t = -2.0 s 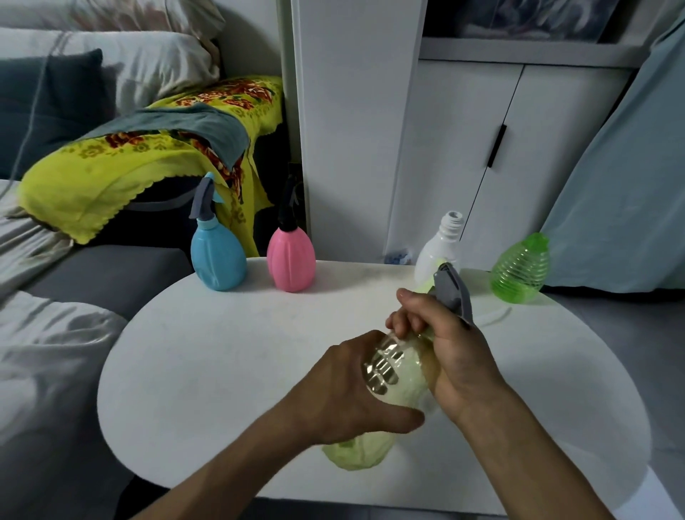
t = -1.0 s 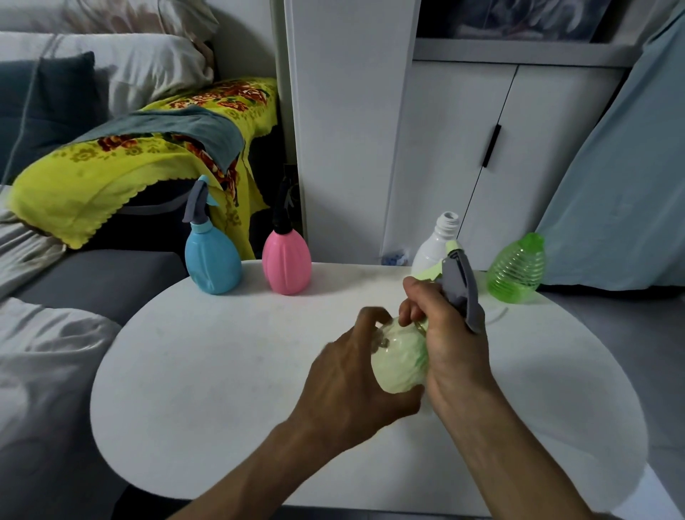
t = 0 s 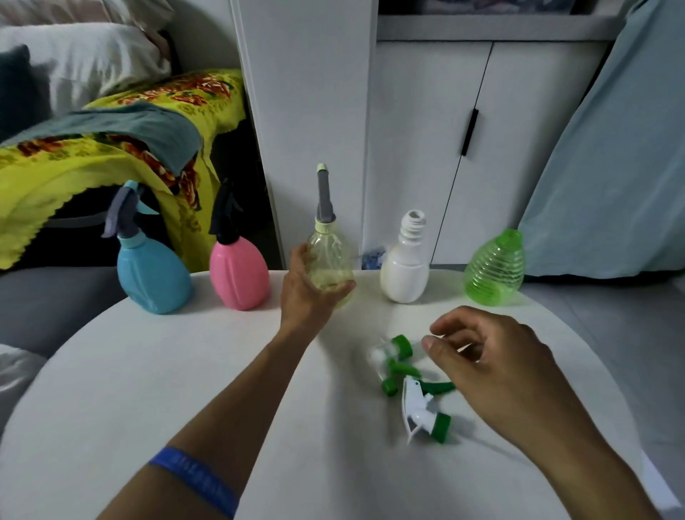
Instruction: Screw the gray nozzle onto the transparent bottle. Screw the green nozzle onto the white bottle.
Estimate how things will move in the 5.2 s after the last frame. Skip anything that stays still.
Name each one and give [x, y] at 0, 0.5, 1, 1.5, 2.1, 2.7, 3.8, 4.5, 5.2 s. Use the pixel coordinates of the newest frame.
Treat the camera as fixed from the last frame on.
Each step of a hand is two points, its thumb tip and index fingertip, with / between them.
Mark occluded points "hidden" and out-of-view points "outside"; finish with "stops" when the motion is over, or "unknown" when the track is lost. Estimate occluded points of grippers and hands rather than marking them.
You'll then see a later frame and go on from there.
white bottle: [406, 265] [406, 265] [406, 265] [406, 265] [406, 265] [411, 260] [262, 351] [245, 368] [253, 368]
green and clear spray nozzle: [390, 362] [390, 362] [390, 362] [372, 369] [424, 349] [616, 261] [603, 288] [532, 279] [349, 369]
left hand: [356, 284]/[315, 246] [358, 296]/[311, 257] [403, 384]/[392, 334] [390, 404]/[375, 344] [454, 369]/[421, 360] [430, 292]/[383, 242] [265, 408]/[248, 336] [243, 418]/[232, 348] [254, 418]/[238, 341]
right hand: [422, 338]/[434, 339] [434, 344]/[444, 344] [426, 384]/[429, 373] [452, 378]/[452, 364] [414, 365]/[394, 303] [562, 285]/[580, 255] [554, 282]/[549, 267] [490, 276]/[489, 266] [357, 357]/[353, 329]

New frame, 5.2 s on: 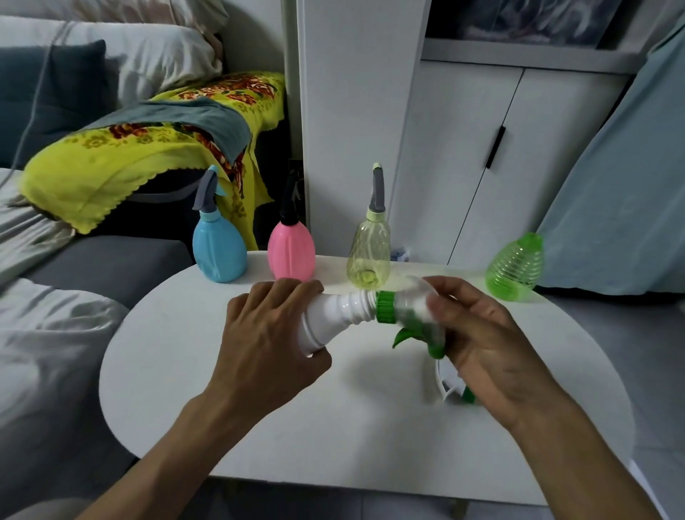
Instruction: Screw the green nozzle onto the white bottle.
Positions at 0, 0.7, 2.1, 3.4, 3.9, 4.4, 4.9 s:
white bottle: [324, 318] [336, 339] [338, 337] [365, 379] [368, 382] [373, 370] [391, 402]
green and clear spray nozzle: [414, 313] [419, 344] [421, 365] [416, 273] [430, 275] [455, 264] [468, 281]
left hand: [323, 358]/[317, 295] [318, 369]/[327, 310] [314, 356]/[328, 305] [396, 392]/[385, 332] [397, 396]/[385, 338] [400, 405]/[390, 321] [418, 437]/[421, 372]
right hand: [424, 302]/[415, 287] [387, 364]/[396, 329] [387, 376]/[396, 329] [427, 300]/[417, 268] [411, 317]/[406, 284] [444, 295]/[421, 274] [437, 319]/[420, 306]

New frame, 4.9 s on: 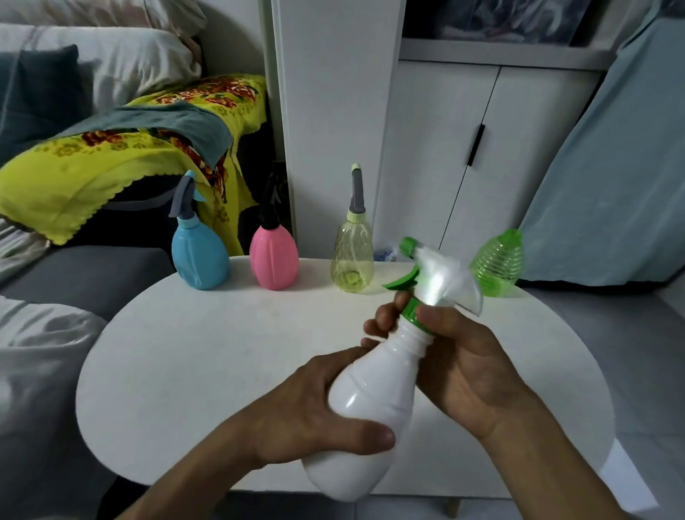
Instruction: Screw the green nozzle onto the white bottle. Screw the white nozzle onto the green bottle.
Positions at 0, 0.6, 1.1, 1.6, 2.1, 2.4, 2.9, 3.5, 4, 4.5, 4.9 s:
white bottle: [369, 405] [378, 387] [390, 381] [401, 371] [378, 330] [431, 255] [426, 260] stops
green and clear spray nozzle: [438, 282] [463, 290] [464, 284] [475, 284] [405, 227] [448, 163] [446, 195] stops
green ribbed bottle: [497, 264] [497, 264] [497, 264] [497, 264] [497, 264] [497, 264] [497, 264] [497, 264] [503, 253] [380, 339] [334, 341]
left hand: [396, 439]/[400, 373] [403, 432]/[391, 362] [414, 429]/[396, 362] [431, 422]/[401, 350] [409, 352]/[384, 299] [366, 300]/[347, 279] [359, 292]/[350, 277] [351, 301]/[340, 281] [362, 309]/[338, 276] [407, 359]/[372, 288] [360, 366]/[330, 299]
right hand: [411, 320]/[396, 307] [398, 312]/[417, 322] [409, 305]/[428, 317] [417, 302]/[423, 308] [371, 306]/[386, 275] [426, 233]/[443, 209] [425, 246]/[439, 230] [468, 249]/[484, 225] [489, 248]/[522, 234] [382, 337]/[390, 290] [431, 373]/[443, 364]

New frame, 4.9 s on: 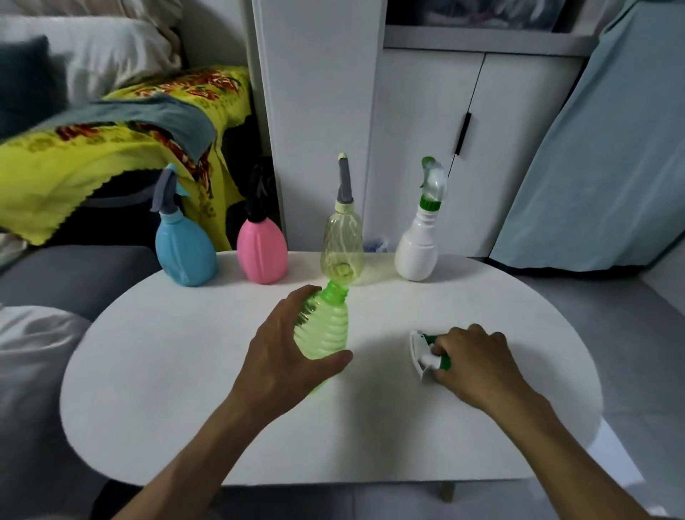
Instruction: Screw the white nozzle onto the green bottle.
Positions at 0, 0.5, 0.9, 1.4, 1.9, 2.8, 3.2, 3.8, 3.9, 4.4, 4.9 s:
green ribbed bottle: [322, 330] [319, 331] [328, 329] [323, 330] [328, 340] [337, 335] [329, 339] [319, 351] [315, 348] [316, 343] [322, 345]
white spray nozzle with green trigger: [426, 355] [535, 233] [498, 236] [495, 229] [478, 235] [387, 279] [386, 308] [382, 336] [383, 335] [380, 333] [385, 340]
left hand: [350, 356]/[318, 290] [338, 362]/[322, 293] [340, 363]/[326, 296] [332, 366]/[322, 297] [330, 374]/[327, 304] [343, 368]/[335, 297] [332, 367]/[335, 301] [326, 386]/[338, 311] [317, 385]/[336, 308] [311, 379]/[331, 306] [311, 381]/[334, 309]
right hand: [422, 361]/[434, 351] [521, 238]/[511, 223] [485, 248]/[480, 232] [472, 250]/[474, 229] [464, 256]/[460, 236] [378, 305]/[374, 290] [366, 315]/[373, 290] [356, 357]/[361, 331] [352, 355]/[359, 329] [348, 347]/[362, 315] [354, 337]/[363, 306]

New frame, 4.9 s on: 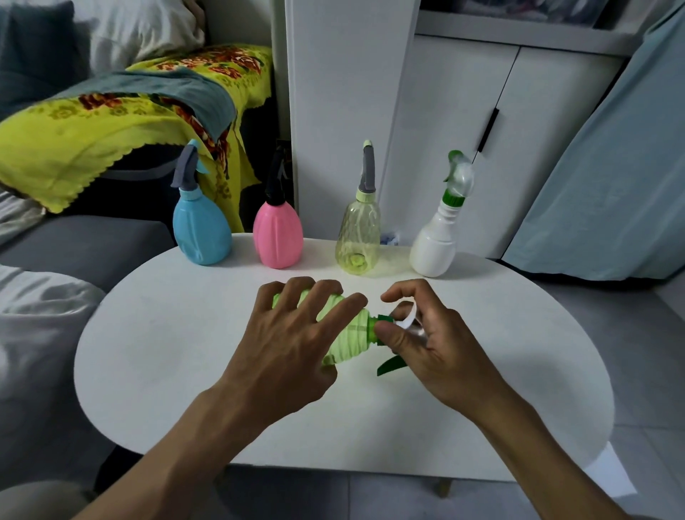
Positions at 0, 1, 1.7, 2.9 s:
green ribbed bottle: [346, 333] [364, 322] [384, 357] [393, 318]
white spray nozzle with green trigger: [407, 333] [440, 349] [434, 246] [449, 225]
left hand: [324, 369]/[353, 299] [360, 355]/[356, 289] [394, 351]/[396, 317] [378, 297]/[387, 287]
right hand: [375, 328]/[385, 298] [401, 294]/[411, 295] [433, 275]/[410, 269] [398, 311]/[402, 267]

